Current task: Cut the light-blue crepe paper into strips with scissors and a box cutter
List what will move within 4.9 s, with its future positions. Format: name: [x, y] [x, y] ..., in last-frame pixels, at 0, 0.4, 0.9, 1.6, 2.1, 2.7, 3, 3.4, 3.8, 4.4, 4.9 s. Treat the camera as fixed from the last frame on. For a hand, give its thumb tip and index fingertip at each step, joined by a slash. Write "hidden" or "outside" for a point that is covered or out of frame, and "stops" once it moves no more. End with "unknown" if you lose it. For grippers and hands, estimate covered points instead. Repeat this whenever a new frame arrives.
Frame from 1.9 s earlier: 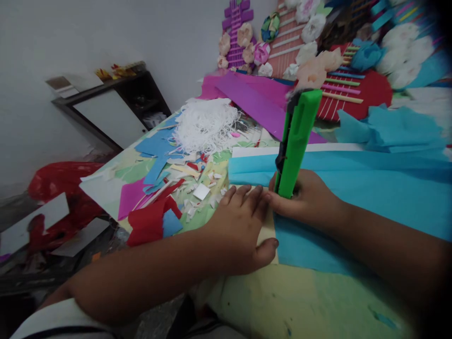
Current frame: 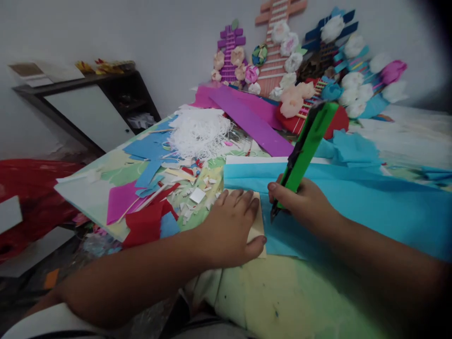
green box cutter: [301, 158] [298, 165] [302, 164] [312, 163] [313, 162] [317, 162] stops
pale yellow rectangular card: [256, 225] [256, 225] [256, 225] [242, 228] [248, 229] [258, 199] [251, 184] [247, 169] [241, 166] [236, 171] [247, 174]
left hand: [264, 241]/[260, 202] [266, 251]/[261, 214] [266, 245]/[256, 205] [243, 211]/[220, 202] [251, 270]/[247, 228] [245, 200]/[229, 205] [239, 174]/[229, 179] [244, 145]/[243, 147] [246, 141]/[245, 145] [241, 155]/[240, 160] [240, 156]/[233, 160]
right hand: [268, 184]/[276, 199] [266, 188]/[271, 203] [268, 188]/[270, 200] [292, 166]/[282, 188] [291, 168]/[281, 188] [295, 164]/[284, 185] [298, 164]/[286, 184] [299, 162]/[288, 181] [299, 160]/[287, 181] [305, 158]/[289, 180] [307, 157]/[291, 179]

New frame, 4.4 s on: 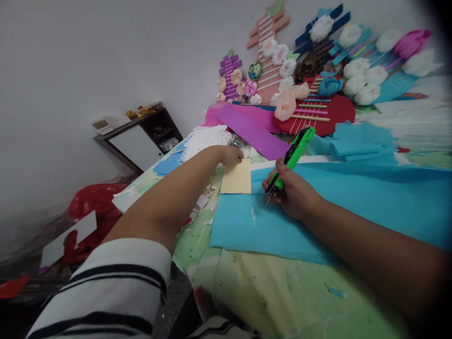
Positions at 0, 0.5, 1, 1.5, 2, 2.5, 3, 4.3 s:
green box cutter: [291, 160] [292, 160] [295, 160] [295, 160] [282, 167] [278, 167] [275, 168] [273, 169]
pale yellow rectangular card: [237, 177] [231, 178] [223, 224] [207, 193] stops
left hand: [238, 162]/[239, 166] [221, 163]/[219, 167] [197, 226]/[201, 227] [232, 240]/[230, 223] [256, 270]/[256, 236] [255, 267]/[254, 236] stops
right hand: [276, 158]/[270, 180] [278, 157]/[272, 178] [283, 153]/[280, 173] [255, 184]/[263, 197] [246, 200]/[258, 210] [243, 206]/[255, 211] [242, 207]/[256, 211] [243, 202]/[259, 210]

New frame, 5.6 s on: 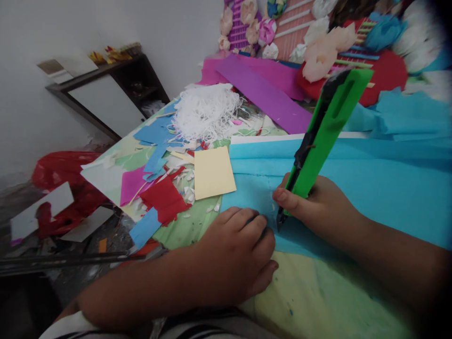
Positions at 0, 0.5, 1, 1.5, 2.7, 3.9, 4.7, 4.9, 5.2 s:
green box cutter: [318, 143] [320, 148] [311, 146] [314, 134] [314, 152] [286, 165] hidden hidden hidden
left hand: [278, 266]/[271, 238] [276, 265]/[270, 240] [275, 266]/[269, 246] [276, 267]/[269, 243] [273, 261]/[266, 243] [259, 247]/[261, 242] [266, 257]/[263, 247] stops
right hand: [268, 192]/[286, 206] [264, 210]/[279, 214] [265, 198]/[288, 213] [268, 191]/[286, 211] [270, 191]/[286, 211] [259, 210]/[279, 221] unknown

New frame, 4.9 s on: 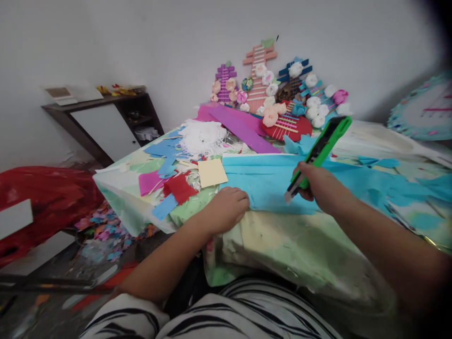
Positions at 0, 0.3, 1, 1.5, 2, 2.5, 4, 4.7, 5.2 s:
green box cutter: [316, 165] [366, 166] [361, 252] stops
gold-handled scissors: [431, 241] [431, 241] [431, 241] [427, 238] outside [344, 196] [276, 240] stops

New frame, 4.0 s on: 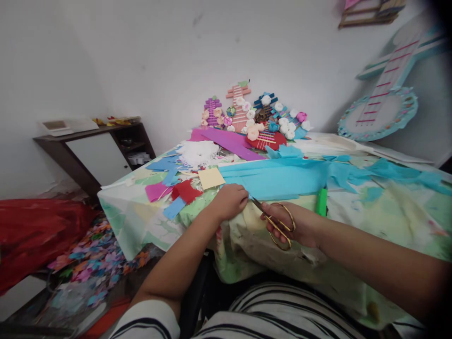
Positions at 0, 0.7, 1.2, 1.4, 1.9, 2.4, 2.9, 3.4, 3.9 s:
gold-handled scissors: [272, 218] [271, 219] [272, 222] [274, 222] [274, 188] [255, 189] [253, 191] [272, 186] [271, 204]
left hand: [247, 200]/[245, 202] [247, 200]/[244, 203] [247, 199]/[244, 203] [247, 199]/[244, 202] [244, 191]/[244, 193] [243, 190]/[241, 191] [242, 190]/[242, 189] [241, 187]/[242, 189] [243, 186]/[243, 188]
right hand: [260, 203]/[261, 219] [257, 206]/[262, 222] [258, 205]/[261, 221] [262, 206]/[264, 223] [269, 197]/[276, 190] [261, 199]/[260, 189] [259, 201]/[257, 190] [261, 172]/[264, 193] [260, 185]/[261, 215]

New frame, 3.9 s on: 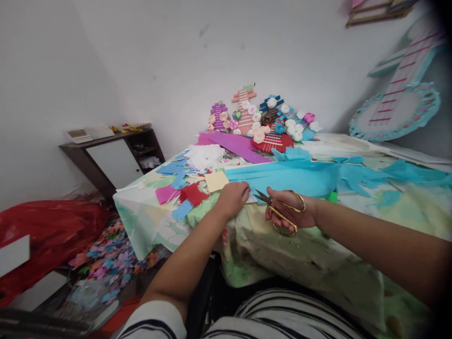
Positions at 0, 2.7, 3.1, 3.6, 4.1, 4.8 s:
gold-handled scissors: [278, 208] hidden [288, 200] [273, 184] [267, 190] [271, 206]
light-blue crepe paper sheet: [284, 179] [284, 179] [279, 177] [293, 174] [289, 178] [288, 178]
left hand: [249, 189]/[248, 192] [251, 200]/[250, 201] [247, 193]/[246, 195] [238, 178]/[238, 181] [243, 178]/[240, 174] [244, 175]/[244, 177]

